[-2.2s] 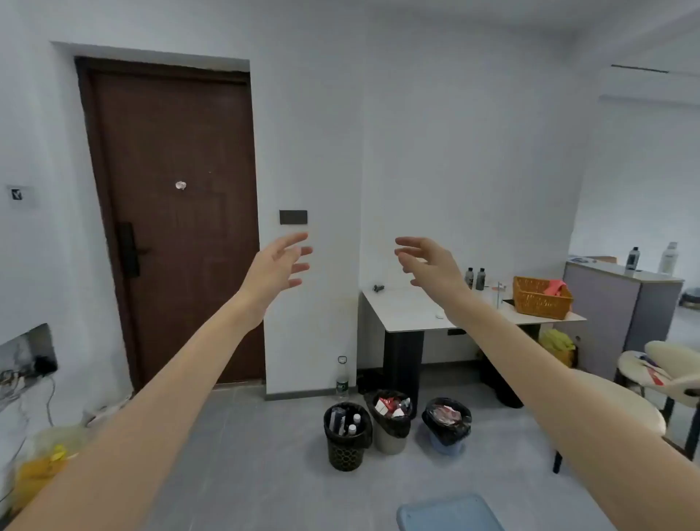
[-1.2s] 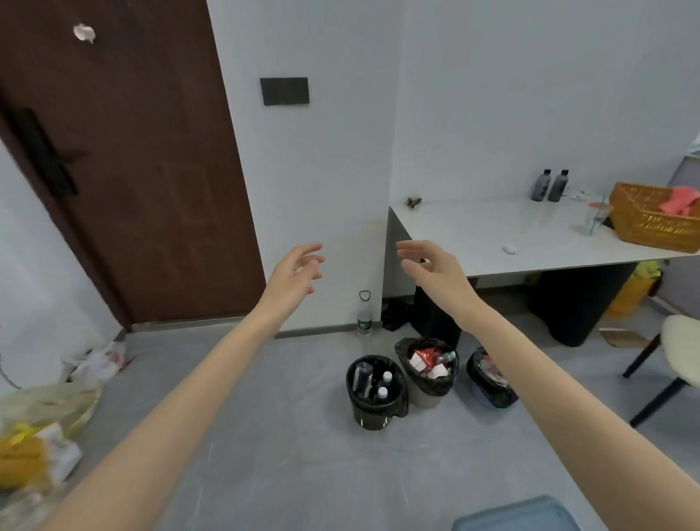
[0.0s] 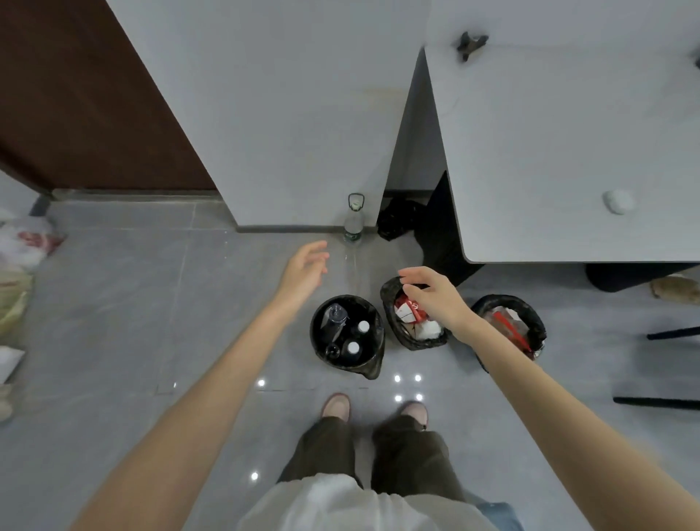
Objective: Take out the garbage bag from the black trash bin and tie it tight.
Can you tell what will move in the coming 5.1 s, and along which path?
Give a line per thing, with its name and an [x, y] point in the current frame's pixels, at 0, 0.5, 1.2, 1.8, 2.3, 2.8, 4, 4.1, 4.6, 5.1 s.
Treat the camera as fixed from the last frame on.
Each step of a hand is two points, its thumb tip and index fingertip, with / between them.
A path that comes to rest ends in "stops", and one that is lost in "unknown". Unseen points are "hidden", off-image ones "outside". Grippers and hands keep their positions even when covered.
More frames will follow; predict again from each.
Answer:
black trash bin with gold rim: [347, 334] [347, 334] [347, 334] [350, 340] [375, 374] [388, 398] [414, 446] stops
black garbage bag with bottles: [348, 333] [348, 333] [348, 333] [352, 340] [374, 370] [381, 381] [375, 367] [376, 368] [387, 378] [382, 384]
left hand: [317, 260]/[326, 243] [350, 320]/[349, 308] [343, 364]/[341, 356] [346, 385]/[344, 375] [369, 418]/[368, 416] [373, 422]/[374, 422] [350, 395]/[352, 395] [346, 391]/[351, 394] [346, 402]/[358, 397] [351, 407]/[333, 407]
right hand: [405, 285]/[397, 271] [418, 318]/[409, 312] [381, 352]/[383, 340] [371, 363]/[370, 356] [400, 403]/[396, 398] [409, 408]/[408, 408] [405, 360]/[414, 366] [407, 358]/[417, 366] [421, 365]/[419, 368] [407, 382]/[407, 369]

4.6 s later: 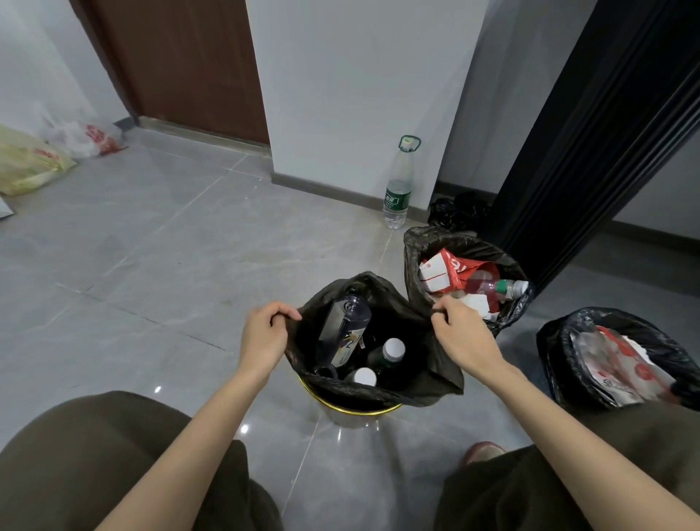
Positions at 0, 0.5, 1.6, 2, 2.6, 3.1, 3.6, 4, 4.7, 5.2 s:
black garbage bag with bottles: [370, 342] [359, 354] [357, 345] [355, 345] [364, 359] [357, 359] [355, 355] [354, 360] [357, 356] [367, 361]
left hand: [275, 318]/[299, 316] [278, 329]/[252, 324] [338, 331]/[343, 336] [333, 320]/[326, 332] [361, 311]/[321, 299] [279, 293]/[293, 302] [276, 329]/[284, 326] [256, 321]/[262, 327] [253, 314]/[253, 317] [282, 359]/[271, 297]
right hand: [438, 310]/[432, 318] [401, 326]/[409, 308] [352, 350]/[360, 347] [358, 343]/[360, 350] [360, 366]/[363, 370] [360, 351]/[360, 336] [347, 342]/[344, 355] [316, 360]/[325, 345] [299, 348]/[300, 345] [323, 345]/[323, 340]

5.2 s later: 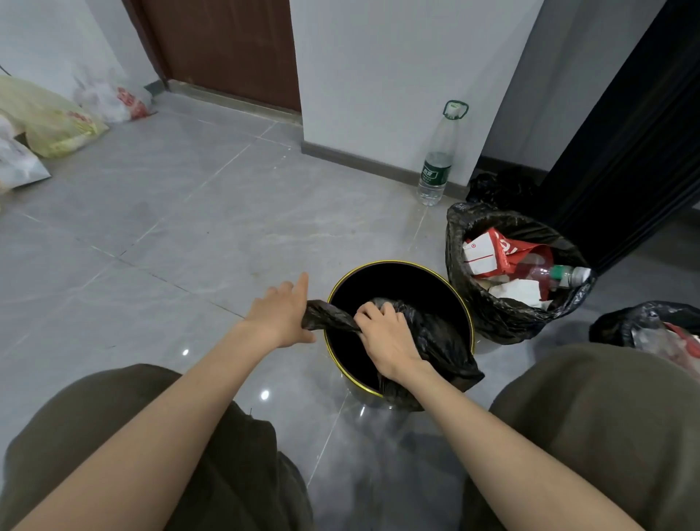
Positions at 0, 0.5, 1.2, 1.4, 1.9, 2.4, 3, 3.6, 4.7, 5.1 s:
black trash bin with gold rim: [397, 335] [416, 328] [390, 301] [395, 289] [400, 252] stops
black garbage bag with bottles: [407, 345] [415, 321] [511, 268] [564, 276] [589, 337] [474, 390] [427, 435] [413, 420] [406, 412] [398, 406]
left hand: [317, 337]/[306, 271] [383, 335]/[367, 337] [354, 309]/[356, 312] [360, 297]/[359, 304] [385, 284]/[385, 274] [449, 297]/[444, 296] [369, 331]/[378, 346] [373, 329]/[383, 347] [452, 384]/[437, 389] [440, 377]/[435, 386]
right hand: [359, 325]/[357, 320] [396, 279]/[398, 277] [593, 149]/[576, 178] [683, 136]/[644, 170] [633, 199]/[610, 238] [477, 308]/[478, 339] [391, 377]/[387, 362] [497, 377]/[495, 381] [497, 353]/[503, 365] [459, 391]/[463, 378]

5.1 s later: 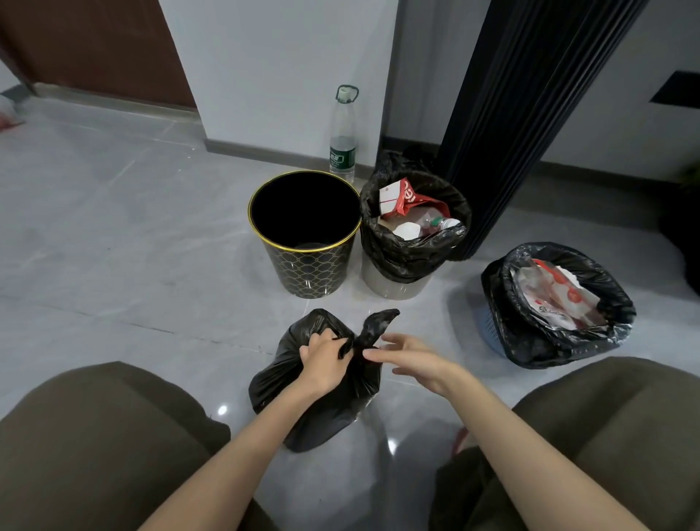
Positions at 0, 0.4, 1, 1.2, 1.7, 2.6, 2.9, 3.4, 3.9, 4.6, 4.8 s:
black garbage bag with bottles: [317, 378] [317, 379] [337, 382] [339, 382] [338, 378] [329, 382] [325, 381] [321, 378] stops
left hand: [351, 342]/[350, 351] [369, 365]/[358, 346] [335, 327]/[350, 328] [386, 375]/[366, 322] [378, 342]/[373, 334] [394, 375]/[367, 354] [378, 356]/[364, 354] [361, 352]/[361, 343] [366, 353]/[361, 343] [366, 350]/[371, 353] [363, 348]/[368, 348]
right hand: [365, 349]/[372, 339] [363, 327]/[353, 335] [392, 311]/[387, 318] [384, 308]/[377, 310] [409, 308]/[405, 314] [397, 335]/[389, 344] [396, 338]/[385, 344] [372, 348]/[369, 367] [377, 344]/[385, 348] [384, 334]/[374, 339] [390, 348]/[390, 358]

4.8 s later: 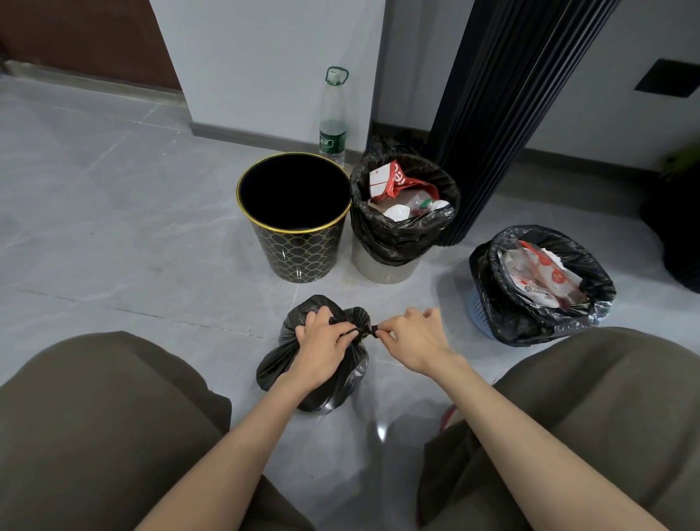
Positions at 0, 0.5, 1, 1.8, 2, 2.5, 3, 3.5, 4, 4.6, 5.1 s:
black garbage bag with bottles: [314, 354] [312, 354] [312, 353] [327, 357] [326, 358] [326, 364] [325, 373] [328, 375] [330, 364] [335, 359] [338, 361]
left hand: [354, 326]/[358, 327] [351, 327]/[355, 325] [351, 326]/[353, 323] [310, 312]/[320, 300] [304, 312]/[318, 304] [288, 312]/[304, 308] [289, 307]/[304, 306] [297, 305]/[310, 307] [276, 298]/[290, 309] [292, 354]/[309, 306] [315, 332]/[323, 331]
right hand: [380, 326]/[380, 336] [386, 295]/[381, 305] [397, 309]/[389, 327] [348, 313]/[351, 335] [318, 350]/[320, 320] [313, 345]/[317, 342] [327, 356]/[332, 355] [320, 350]/[294, 368] [315, 348]/[324, 352] [326, 341]/[328, 351] [324, 349]/[330, 349]

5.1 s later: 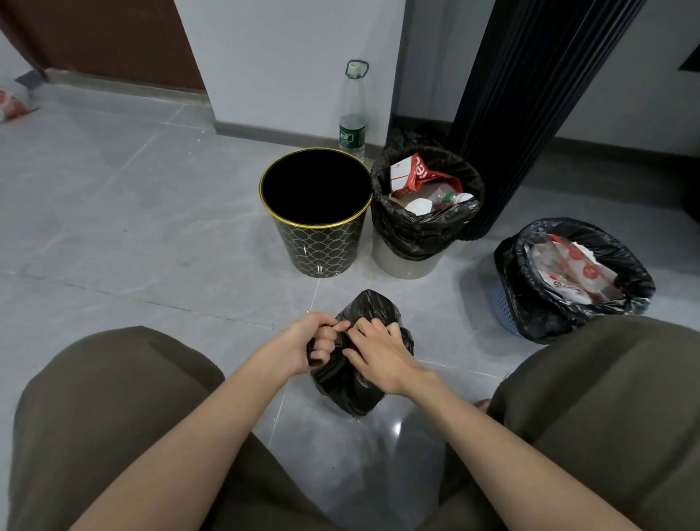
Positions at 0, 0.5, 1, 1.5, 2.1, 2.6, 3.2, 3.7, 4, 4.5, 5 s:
left hand: [336, 326]/[345, 325] [341, 329]/[336, 329] [342, 310]/[351, 319] [331, 312]/[326, 327] [344, 310]/[348, 322] [354, 297]/[368, 307] [380, 315]/[373, 330] [357, 311]/[358, 302] [358, 316]/[372, 317] [378, 321]/[378, 321] [384, 321]/[385, 320]
right hand: [346, 343]/[352, 343] [347, 338]/[348, 342] [348, 336]/[355, 345] [350, 339]/[358, 348] [351, 337]/[353, 339] [407, 311]/[401, 302] [386, 317]/[398, 305] [394, 313]/[390, 320] [397, 317]/[391, 322] [388, 324]/[386, 329] [385, 308]/[388, 325]

